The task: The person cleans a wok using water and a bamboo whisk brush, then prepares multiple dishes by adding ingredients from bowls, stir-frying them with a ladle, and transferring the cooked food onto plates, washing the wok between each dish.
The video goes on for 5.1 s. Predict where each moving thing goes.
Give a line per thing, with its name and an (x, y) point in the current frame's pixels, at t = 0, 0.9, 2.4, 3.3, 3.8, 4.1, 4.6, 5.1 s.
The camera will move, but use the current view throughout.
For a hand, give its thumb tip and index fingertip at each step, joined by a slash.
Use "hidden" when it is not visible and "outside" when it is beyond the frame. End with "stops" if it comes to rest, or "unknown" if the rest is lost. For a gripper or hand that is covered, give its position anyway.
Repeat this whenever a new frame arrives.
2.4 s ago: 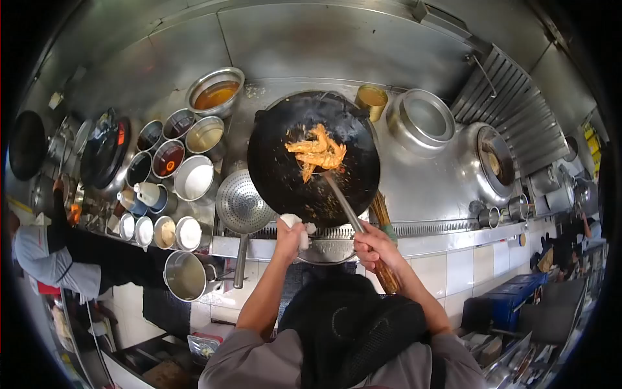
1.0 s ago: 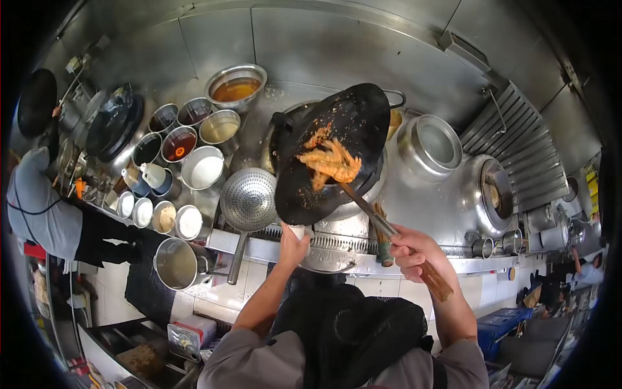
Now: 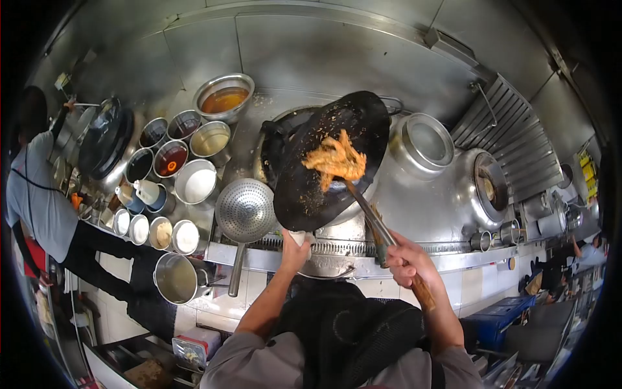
black wok: (332, 161) (317, 157) stops
steel ladle with wooden handle: (374, 220) (291, 317) outside outside outside outside outside outside
white cloth: (297, 236) (292, 319) outside outside outside outside outside outside
pile of fried shrimp: (335, 159) (223, 342) outside outside outside stops
left hand: (306, 237)/(291, 221) (285, 319)/(280, 321) outside outside outside outside outside outside
right hand: (394, 246)/(383, 227) (338, 307)/(309, 297) outside outside outside outside outside outside

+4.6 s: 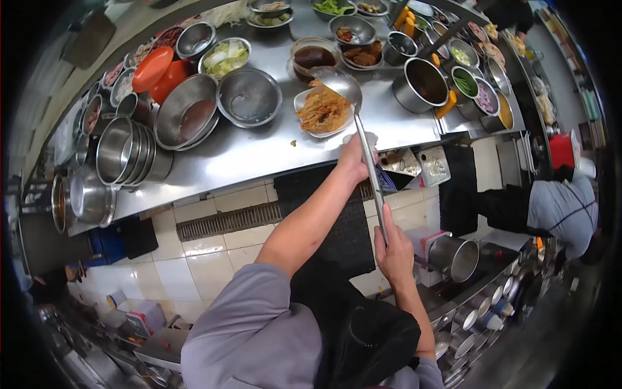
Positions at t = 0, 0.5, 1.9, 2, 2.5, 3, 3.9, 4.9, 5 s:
steel ladle with wooden handle: (369, 160) (429, 227) outside outside outside outside outside outside outside
white cloth: (367, 146) (421, 197) (415, 347) stops
left hand: (362, 124)/(370, 132) (430, 192)/(430, 190) (413, 388)/outside outside outside outside outside/(391, 388) outside outside
right hand: (379, 226)/(387, 200) (411, 276)/(431, 255) outside outside outside outside outside outside outside

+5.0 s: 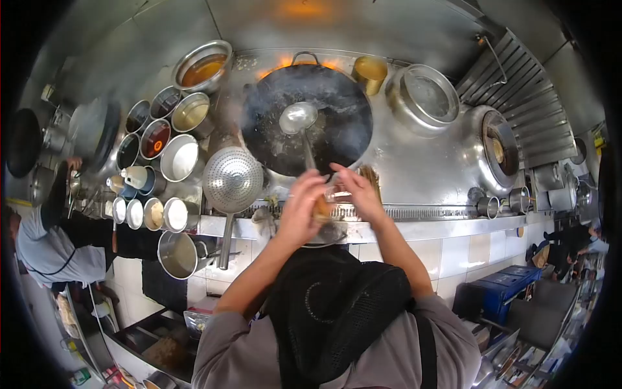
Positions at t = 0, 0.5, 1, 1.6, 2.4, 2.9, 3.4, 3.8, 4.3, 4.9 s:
steel ladle with wooden handle: (310, 160) (217, 159) (194, 151) (236, 160) (254, 162) (276, 152) (317, 125) (397, 185) (402, 217) (340, 120)
bamboo whisk brush: (371, 182) (388, 128) (308, 141) (279, 153) (310, 123) (413, 59) (447, 60) (472, 124) (460, 184) (300, 131)
left hand: (330, 205)/(328, 187) (224, 207)/(220, 191) (222, 197)/(220, 181) (248, 203)/(261, 205) (251, 204)/(261, 202) (288, 212)/(283, 201) (295, 199)/(287, 177) (310, 237)/(311, 217) (371, 250)/(368, 238) (262, 225)/(247, 217)
right hand: (339, 178)/(336, 166) (372, 167)/(390, 151) (312, 146)/(318, 132) (307, 169)/(296, 144) (326, 146)/(327, 120) (392, 81)/(418, 70) (424, 91)/(453, 72) (479, 150)/(482, 123) (459, 204)/(465, 197) (312, 145)/(313, 127)

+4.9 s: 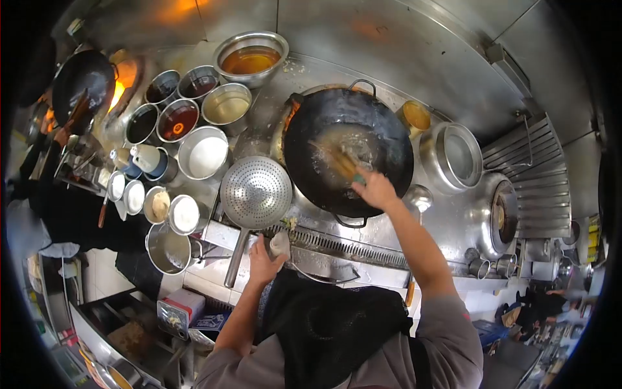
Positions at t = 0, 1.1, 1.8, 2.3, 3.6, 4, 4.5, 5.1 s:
white cloth: (280, 244) (342, 222) (341, 222) (341, 224) (338, 223) (337, 224) (337, 225) (330, 219)
bamboo whisk brush: (342, 163) (332, 137) (352, 186) (316, 162) (366, 199) (355, 187) (315, 159) (411, 239)
left hand: (280, 250)/(265, 237) (344, 210)/(343, 210) (346, 215)/(345, 210) (344, 215)/(345, 210) (340, 212)/(341, 209) stops
right hand: (354, 184)/(359, 165) (342, 159)/(347, 145) (373, 202)/(373, 180) (333, 182)/(335, 171) (392, 203)/(385, 186) (373, 207)/(374, 183) (329, 183)/(334, 169) (402, 268)/(424, 255)

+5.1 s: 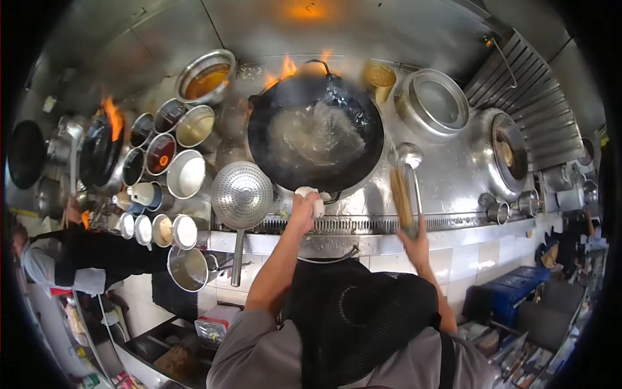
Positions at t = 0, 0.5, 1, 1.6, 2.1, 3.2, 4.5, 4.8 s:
black wok: (315, 133) (312, 139) (373, 132) (313, 133) stops
white cloth: (311, 200) (330, 219) (345, 217) (307, 199) (313, 210) (313, 197) (298, 198) (299, 197)
bamboo whisk brush: (402, 199) (432, 205) (439, 156) (461, 105) (456, 223) (295, 118) (353, 163) (358, 64)
left hand: (317, 192)/(316, 188) (331, 211)/(330, 209) (347, 218)/(328, 200) (312, 191)/(305, 185) (315, 201)/(305, 197) (315, 191)/(307, 190) (300, 189)/(294, 190) (301, 189)/(294, 188)
right hand: (400, 231)/(421, 212) (434, 234)/(437, 216) (453, 162)/(438, 161) (468, 136)/(484, 116) (444, 252)/(458, 238) (296, 139)/(305, 122) (371, 157)/(372, 150) (339, 90)/(354, 78)

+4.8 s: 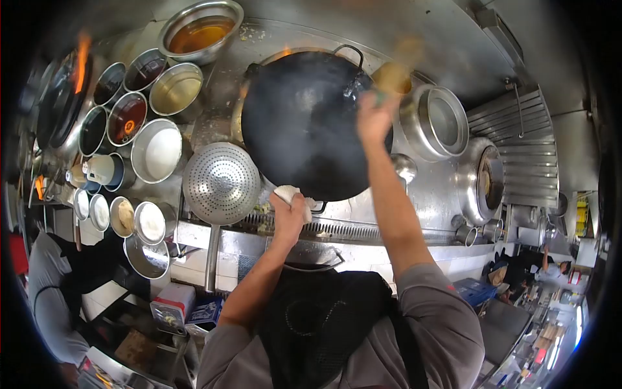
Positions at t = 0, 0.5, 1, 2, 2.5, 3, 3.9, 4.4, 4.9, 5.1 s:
steel ladle with wooden handle: (405, 185) (405, 185) (406, 204) (396, 109) (196, 51) (360, 158) (335, 230) (330, 215) (373, 181) (391, 181)
white cloth: (294, 200) (284, 206) (247, 238) (249, 249) (249, 249) (249, 249) (249, 249) (249, 249) hidden hidden
bamboo whisk brush: (398, 70) (473, 157) (366, 225) stops
small steel bowl of chili and garlic: hidden hidden hidden hidden hidden hidden outside outside (263, 316) (318, 214)
left hand: (299, 193)/(288, 188) (286, 198)/(277, 197) (251, 243)/(233, 226) (233, 282)/(220, 276) (205, 301)/(206, 301) (220, 287)/(215, 286) outside outside (262, 327)/(249, 318) (295, 242)/(289, 236)
right hand: (369, 91)/(389, 83) (445, 174)/(458, 172) (401, 220)/(414, 211) (386, 177)/(403, 142) (203, 53)/(207, 56) (375, 207)/(381, 181) (353, 241)/(352, 235) (350, 220)/(344, 207) (377, 220)/(381, 200) (408, 219)/(411, 199)

